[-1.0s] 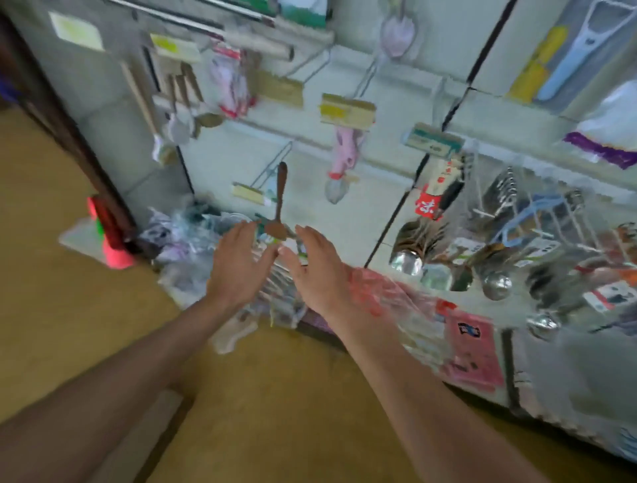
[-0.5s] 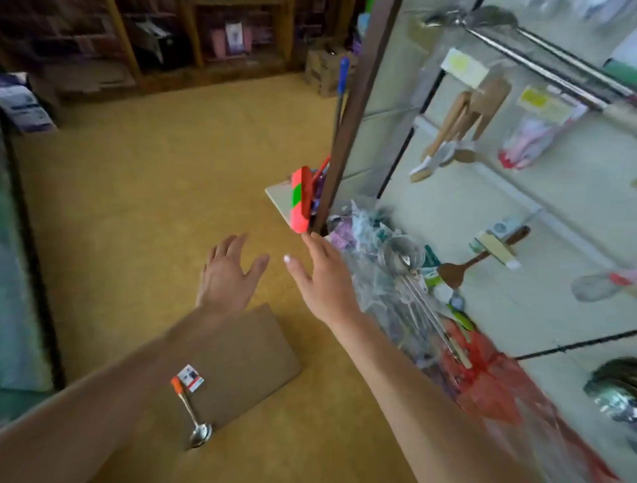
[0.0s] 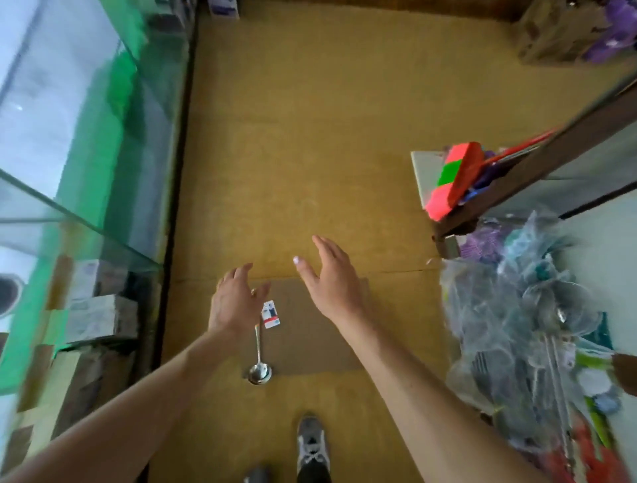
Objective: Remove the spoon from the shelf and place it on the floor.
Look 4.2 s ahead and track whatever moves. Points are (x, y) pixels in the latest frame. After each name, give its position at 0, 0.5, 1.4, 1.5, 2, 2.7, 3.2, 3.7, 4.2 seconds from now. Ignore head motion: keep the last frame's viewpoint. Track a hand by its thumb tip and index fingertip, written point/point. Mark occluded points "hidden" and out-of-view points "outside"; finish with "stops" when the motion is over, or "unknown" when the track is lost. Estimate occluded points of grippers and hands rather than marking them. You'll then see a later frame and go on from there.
steel ladle with orange handle: (258, 346) (258, 346) (271, 325) (278, 316) (406, 317) outside hidden hidden hidden
left hand: (265, 279)/(247, 260) (246, 331)/(243, 329) (271, 337)/(270, 333) (278, 331)/(276, 327) (392, 340)/(393, 330) outside unknown
right hand: (298, 256)/(316, 235) (248, 306)/(258, 296) (262, 293)/(261, 300) (271, 283)/(268, 289) (437, 266)/(438, 270) outside unknown

